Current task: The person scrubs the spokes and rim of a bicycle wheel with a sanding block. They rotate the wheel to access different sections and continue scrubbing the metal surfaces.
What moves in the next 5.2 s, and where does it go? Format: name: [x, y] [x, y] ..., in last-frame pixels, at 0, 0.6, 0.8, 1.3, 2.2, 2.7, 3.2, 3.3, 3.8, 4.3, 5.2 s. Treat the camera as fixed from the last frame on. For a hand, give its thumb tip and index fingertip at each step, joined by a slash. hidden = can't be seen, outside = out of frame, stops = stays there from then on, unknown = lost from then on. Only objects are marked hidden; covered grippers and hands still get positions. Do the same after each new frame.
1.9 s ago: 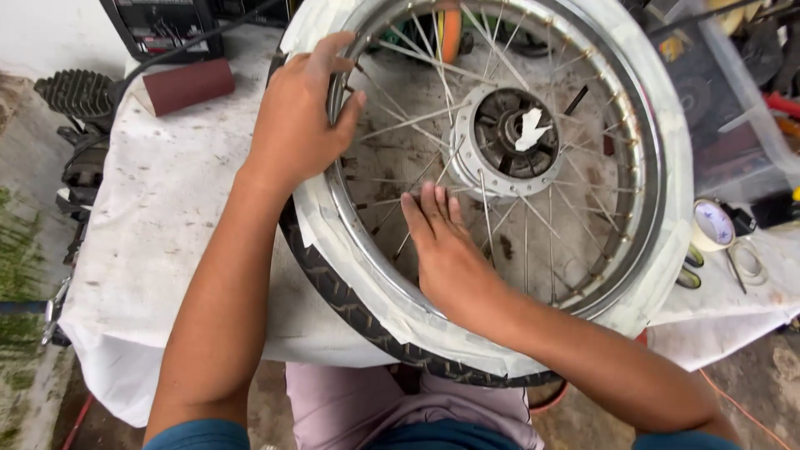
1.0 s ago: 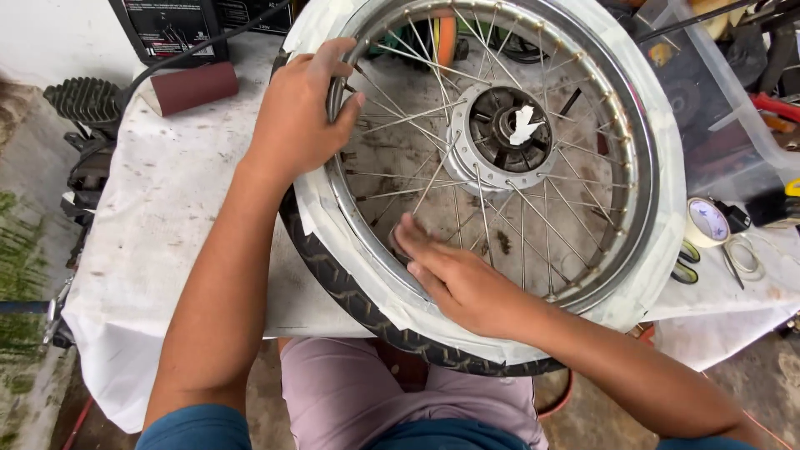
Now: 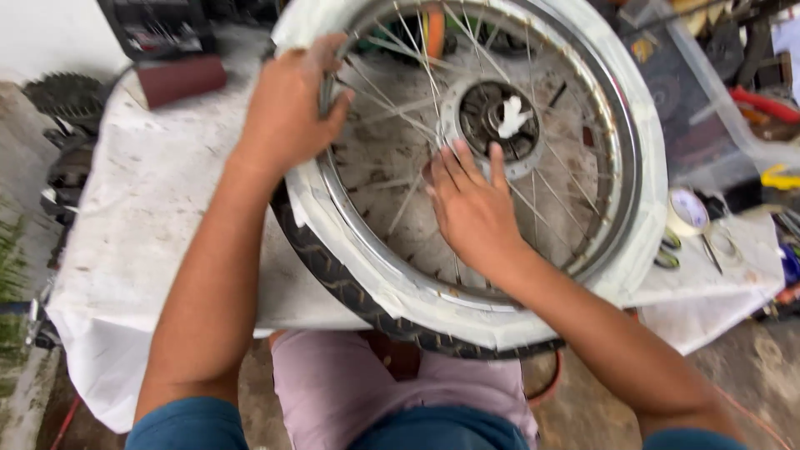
small piece of maroon sandpaper: [432, 172] [427, 176] [434, 176] [392, 185] [437, 229] [433, 191] [441, 211] [437, 218] [433, 236] [431, 234] [438, 238]
right hand: [429, 189]/[435, 158] [462, 210]/[432, 160] [462, 215]/[433, 164] [447, 216]/[376, 184] [460, 246]/[420, 236] [432, 208]/[414, 194] [460, 247]/[428, 212] [465, 251]/[453, 263] [481, 277]/[418, 254] [467, 258]/[415, 253] [461, 284]/[420, 265]

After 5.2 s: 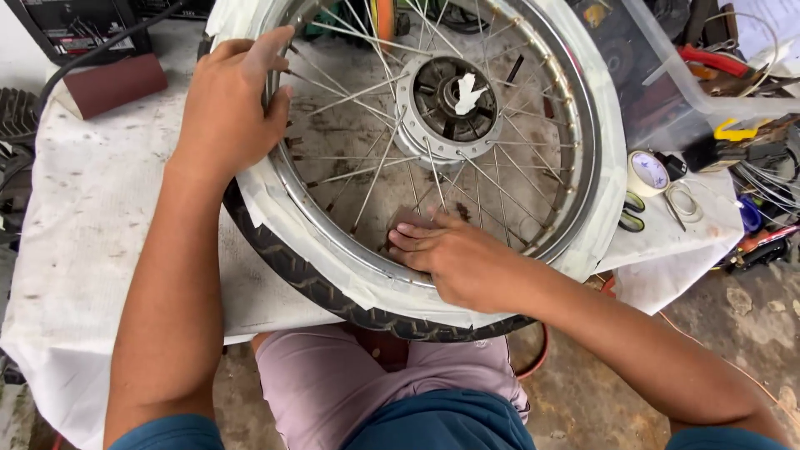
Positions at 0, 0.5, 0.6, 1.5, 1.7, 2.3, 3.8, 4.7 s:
small piece of maroon sandpaper: [406, 228] [409, 215] [408, 215] [459, 167] [410, 196] [457, 188] [464, 180] [470, 225]
left hand: [283, 91]/[288, 29] [284, 90]/[276, 15] [285, 93]/[279, 16] [281, 91]/[275, 20] [283, 91]/[277, 19] [285, 91]/[280, 23] [283, 100]/[287, 50] [289, 96]/[290, 30]
right hand: [434, 271]/[391, 257] [447, 248]/[395, 239] [445, 253]/[394, 239] [502, 187]/[455, 166] [443, 225]/[398, 196] [499, 222]/[448, 193] [496, 209]/[441, 183] [468, 244]/[440, 220]

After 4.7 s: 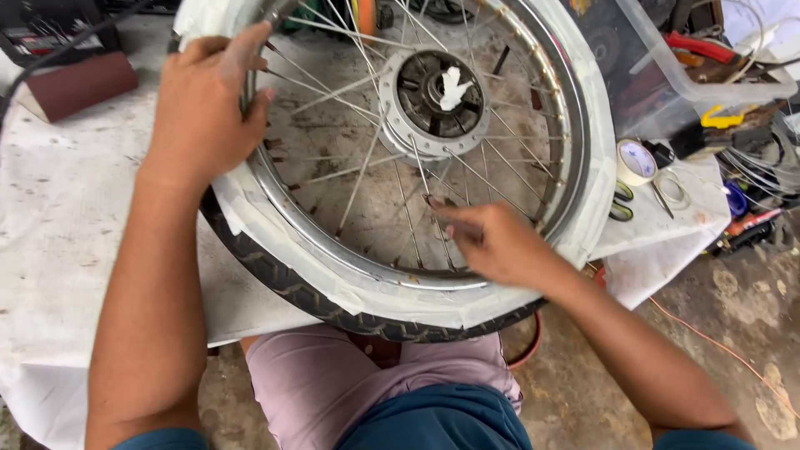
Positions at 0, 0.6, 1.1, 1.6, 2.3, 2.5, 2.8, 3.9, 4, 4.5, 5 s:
small piece of maroon sandpaper: [458, 222] [425, 202] [408, 227] [438, 249] [412, 245] [397, 238] [531, 40] [444, 177] [456, 196] [456, 176] [442, 177]
right hand: [456, 242]/[427, 218] [471, 231]/[403, 205] [461, 243]/[395, 237] [477, 262]/[430, 268] [423, 243]/[426, 245] [411, 218]/[418, 239] [510, 57]/[606, 87] [448, 225]/[430, 197] [461, 235]/[438, 202] [464, 207]/[449, 166] [444, 219]/[427, 183]

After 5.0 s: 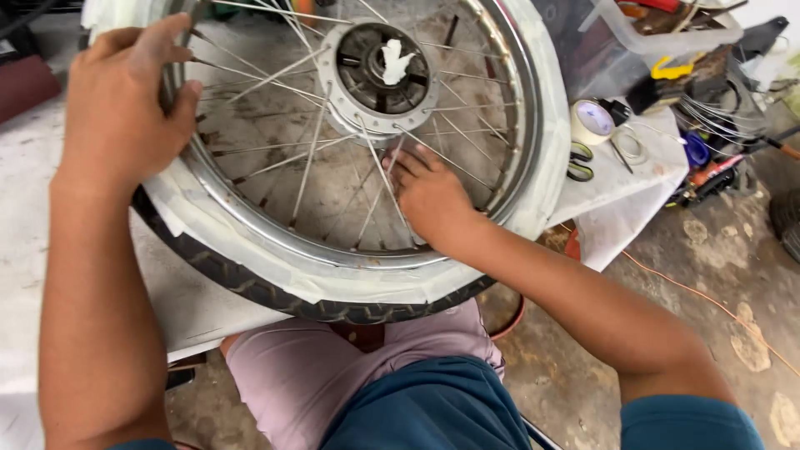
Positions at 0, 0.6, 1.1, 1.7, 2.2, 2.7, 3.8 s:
small piece of maroon sandpaper: [400, 156] [420, 183] [493, 160] [496, 184] [471, 193] [463, 194] [461, 191]
left hand: [190, 86]/[185, 18] [190, 89]/[176, 17] [186, 89]/[178, 16] [188, 89]/[182, 20] [188, 93]/[185, 32] [189, 95]/[188, 40] [192, 96]/[195, 45]
right hand: [407, 198]/[386, 163] [424, 205]/[434, 208] [498, 166]/[480, 154] [495, 196]/[486, 179] [463, 208]/[487, 179] [459, 213]/[472, 163] [462, 212]/[479, 185]

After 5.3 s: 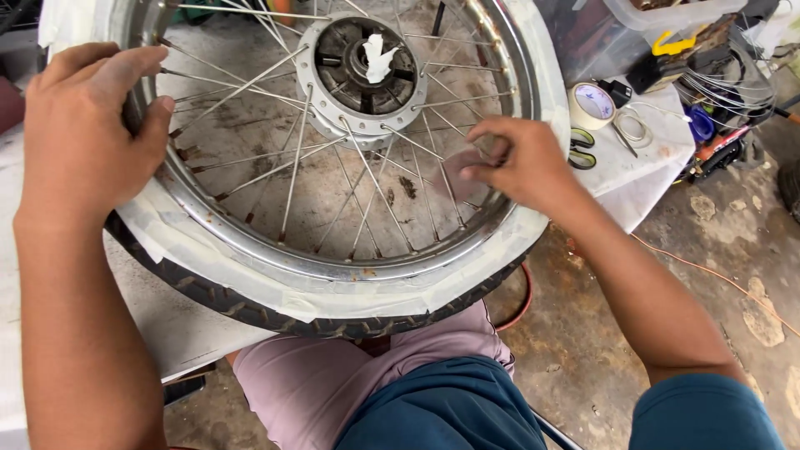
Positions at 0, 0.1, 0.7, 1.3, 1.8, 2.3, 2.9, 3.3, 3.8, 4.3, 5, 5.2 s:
small piece of maroon sandpaper: [468, 171] [497, 138] [419, 201] [417, 185] [415, 171] [403, 150] [409, 174] [466, 176] [476, 173] [434, 137] [443, 140] [447, 148]
left hand: [162, 105]/[158, 52] [160, 106]/[156, 52] [162, 105]/[159, 51] [164, 107]/[162, 53] [166, 111]/[171, 64] [164, 109]/[169, 58] [167, 110]/[170, 59] [167, 110]/[169, 60] [165, 103]/[165, 52] stops
right hand: [465, 181]/[467, 142] [495, 155]/[480, 121] [431, 219]/[400, 180] [396, 203]/[432, 175] [424, 208]/[421, 163] [413, 177]/[409, 173] [427, 202]/[422, 159] [466, 187]/[440, 180] [512, 211]/[463, 179] [430, 164]/[417, 117] [458, 176]/[422, 119] [459, 198]/[427, 135]

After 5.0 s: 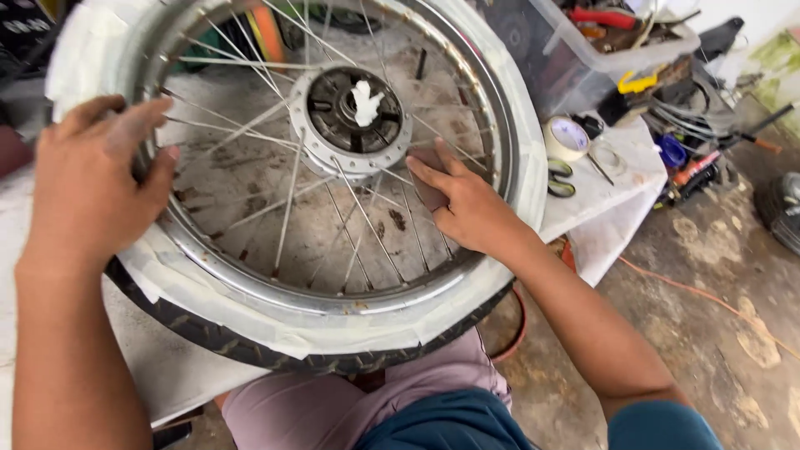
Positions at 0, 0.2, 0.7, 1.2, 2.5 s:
small piece of maroon sandpaper: [429, 176] [433, 185] [459, 180] [437, 133] [465, 83]
right hand: [445, 210]/[409, 158] [446, 231]/[413, 173] [457, 193]/[428, 183] [425, 150]/[435, 126] [465, 91]/[454, 65]

